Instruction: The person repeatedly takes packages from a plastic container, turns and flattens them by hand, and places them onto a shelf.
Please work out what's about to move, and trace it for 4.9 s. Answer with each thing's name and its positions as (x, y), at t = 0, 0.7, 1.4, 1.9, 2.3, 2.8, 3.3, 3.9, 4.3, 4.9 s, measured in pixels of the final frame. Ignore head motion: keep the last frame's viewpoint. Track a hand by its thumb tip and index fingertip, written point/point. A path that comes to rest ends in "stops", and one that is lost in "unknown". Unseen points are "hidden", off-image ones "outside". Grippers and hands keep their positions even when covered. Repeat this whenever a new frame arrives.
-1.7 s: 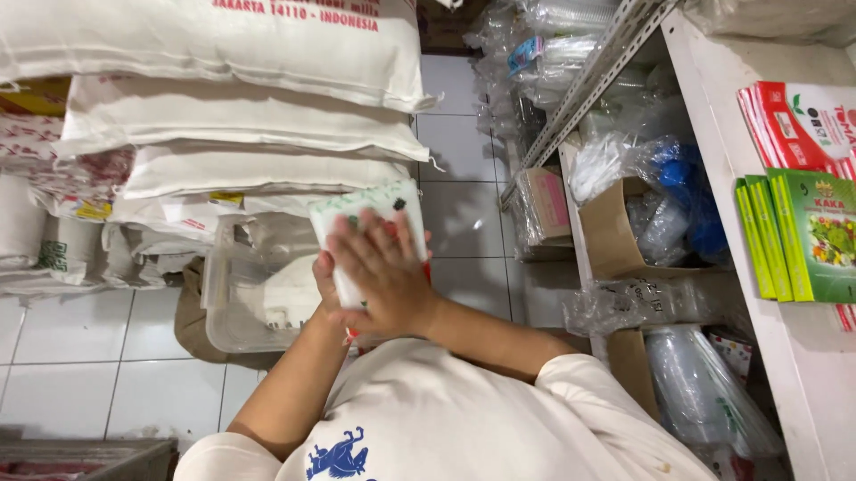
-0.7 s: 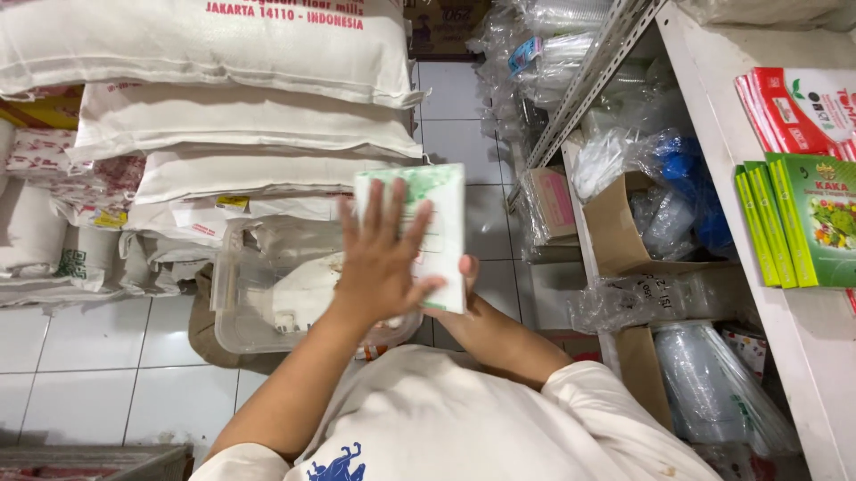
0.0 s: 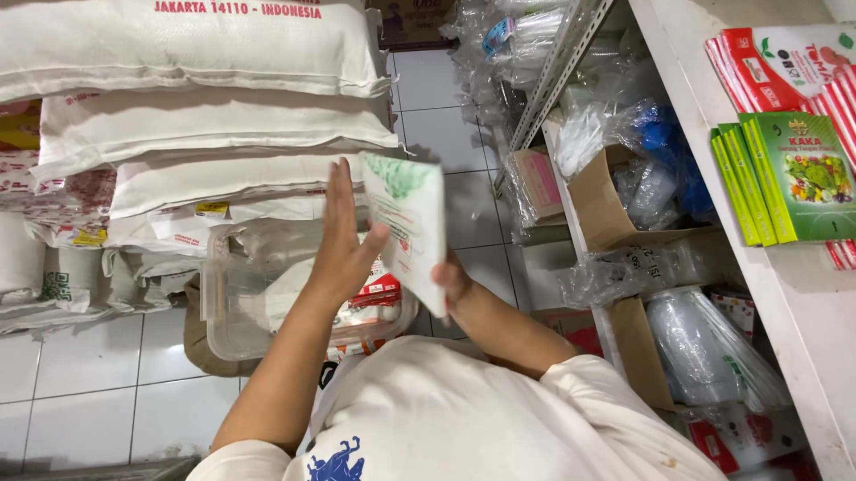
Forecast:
white and red Tomat plastic bag pack: (405, 230) (388, 241) (309, 267) (281, 250) (430, 262) (636, 339) (837, 442) outside outside outside
left hand: (395, 232)/(348, 160) (375, 308)/(383, 187) (232, 300)/(315, 206) (181, 252)/(293, 198) (385, 265)/(422, 217) (658, 316)/(670, 306) outside outside outside outside
right hand: (435, 271)/(389, 196) (362, 349)/(345, 247) (330, 295)/(367, 208) (359, 298)/(383, 243) (481, 323)/(477, 290) (737, 458)/(722, 405) outside outside outside outside

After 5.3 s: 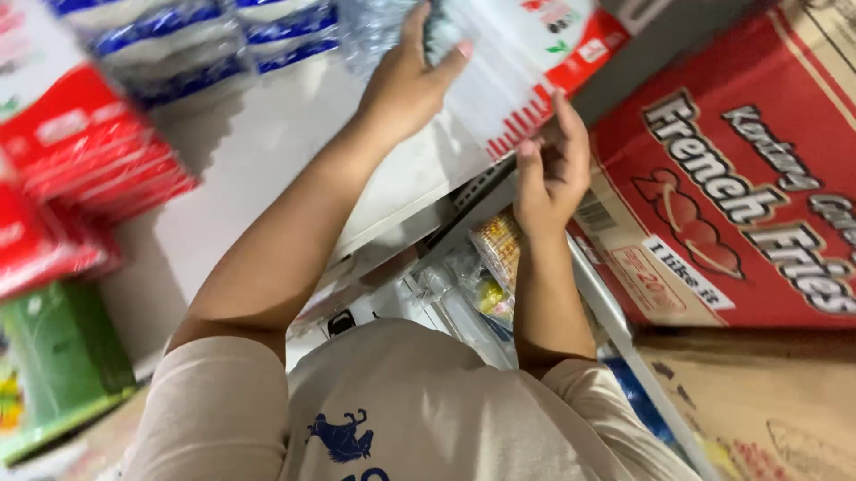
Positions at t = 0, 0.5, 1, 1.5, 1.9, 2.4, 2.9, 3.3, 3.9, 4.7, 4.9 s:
left hand: (463, 51)/(427, 0) (269, 352)/(274, 347) outside outside outside outside outside outside outside outside outside
right hand: (529, 139)/(561, 100) (373, 279)/(364, 261) outside outside outside outside outside outside outside outside outside

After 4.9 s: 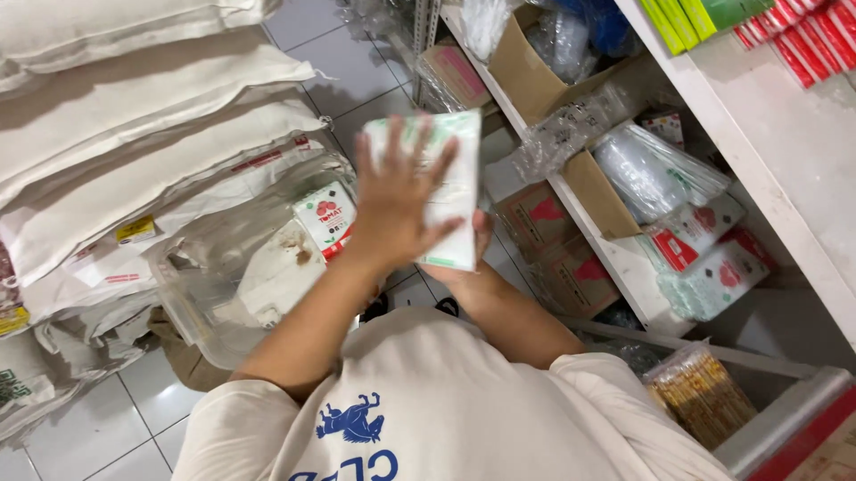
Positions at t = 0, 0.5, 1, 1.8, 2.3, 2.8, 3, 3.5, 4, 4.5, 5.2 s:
white and red Tomat plastic bag pack: (431, 190) (476, 202) (520, 234) (782, 258) outside outside outside outside outside hidden hidden
left hand: (462, 222)/(447, 144) (547, 298)/(559, 215) (503, 238)/(536, 210) (767, 238)/(788, 234) outside outside outside outside outside outside (561, 185)/(571, 192)
right hand: (485, 217)/(429, 154) (534, 243)/(530, 184) (516, 264)/(555, 208) (823, 258)/(843, 213) outside outside outside outside outside outside (594, 197)/(606, 178)

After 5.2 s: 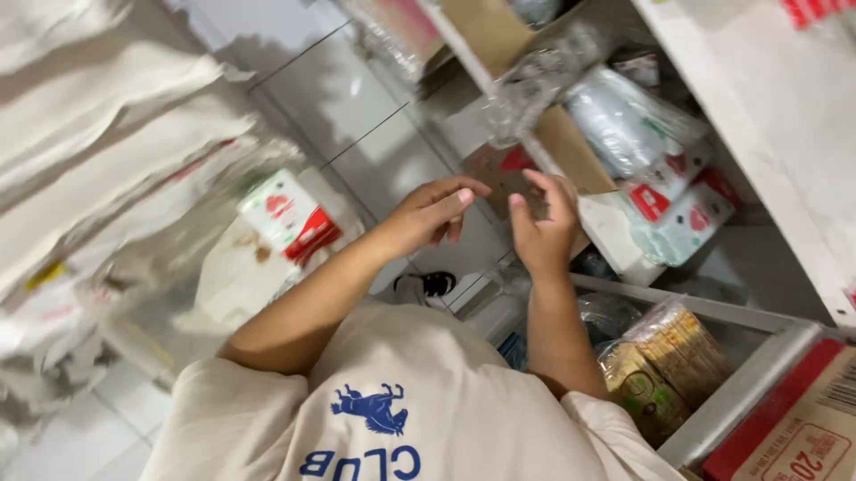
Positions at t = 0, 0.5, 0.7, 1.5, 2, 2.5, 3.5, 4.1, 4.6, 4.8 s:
white and red Tomat plastic bag pack: (286, 215) (286, 215) (286, 215) (277, 232) (198, 228) (168, 221) (153, 232) (170, 220) (217, 225) (256, 219)
left hand: (465, 190)/(486, 192) (273, 231)/(288, 234) (261, 232)/(272, 234) (261, 241)/(262, 242) (125, 229)/(176, 184) (105, 252)/(161, 206) (44, 230)/(138, 169) (236, 227)/(130, 147) (295, 253)/(173, 151) (254, 239)/(200, 157)
right hand: (515, 196)/(527, 173) (328, 241)/(324, 224) (301, 227)/(302, 204) (290, 229)/(288, 225) (229, 223)/(220, 189) (129, 349)/(35, 278) (152, 239)/(158, 142) (214, 150)/(118, 168) (239, 203)/(221, 152) (264, 228)/(230, 170)

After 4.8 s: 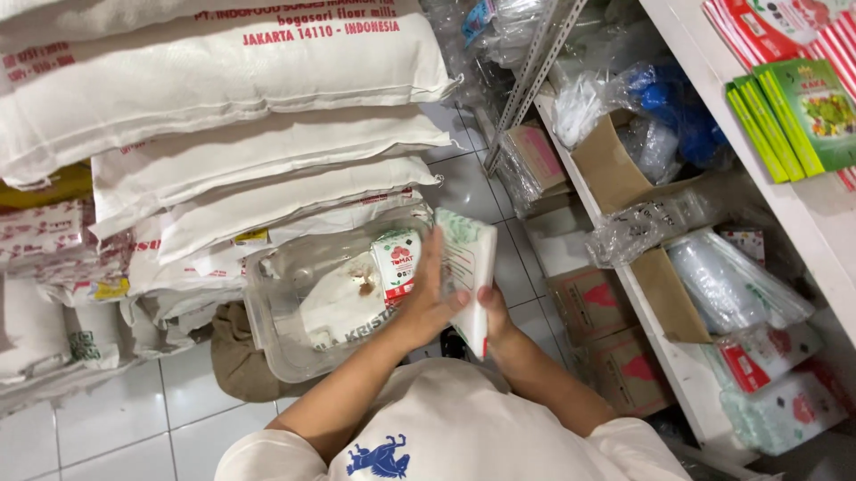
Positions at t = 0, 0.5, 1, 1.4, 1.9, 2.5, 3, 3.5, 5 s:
white and red Tomat plastic bag pack: (464, 278) (465, 309) (574, 295) (725, 330) outside outside outside outside hidden
left hand: (470, 292)/(434, 227) (463, 345)/(497, 266) (565, 317)/(604, 285) (739, 280)/(734, 239) outside outside outside outside outside
right hand: (486, 287)/(447, 240) (481, 348)/(497, 267) (612, 325)/(605, 287) (745, 351)/(725, 323) outside outside outside outside outside

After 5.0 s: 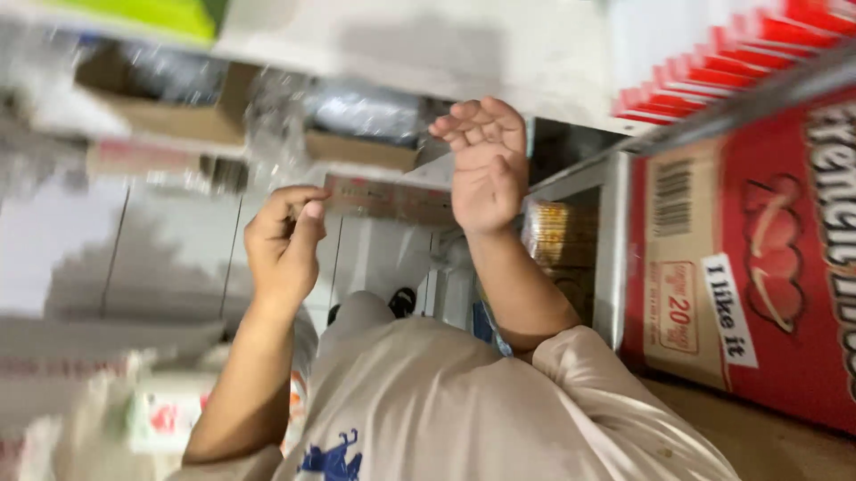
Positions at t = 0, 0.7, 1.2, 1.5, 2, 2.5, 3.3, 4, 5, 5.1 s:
white and red Tomat plastic bag pack: (171, 416) (171, 416) (162, 399) (135, 448) outside outside outside outside (13, 455) (80, 412)
left hand: (318, 206)/(324, 199) (149, 430)/(152, 425) (167, 434)/(169, 431) (136, 478)/(141, 461) outside outside outside outside outside (108, 465)/(60, 393)
right hand: (498, 161)/(487, 101) (153, 386)/(150, 387) (187, 403)/(182, 365) (155, 434)/(155, 423) outside outside outside outside outside/(37, 376) (81, 466)/(74, 365)

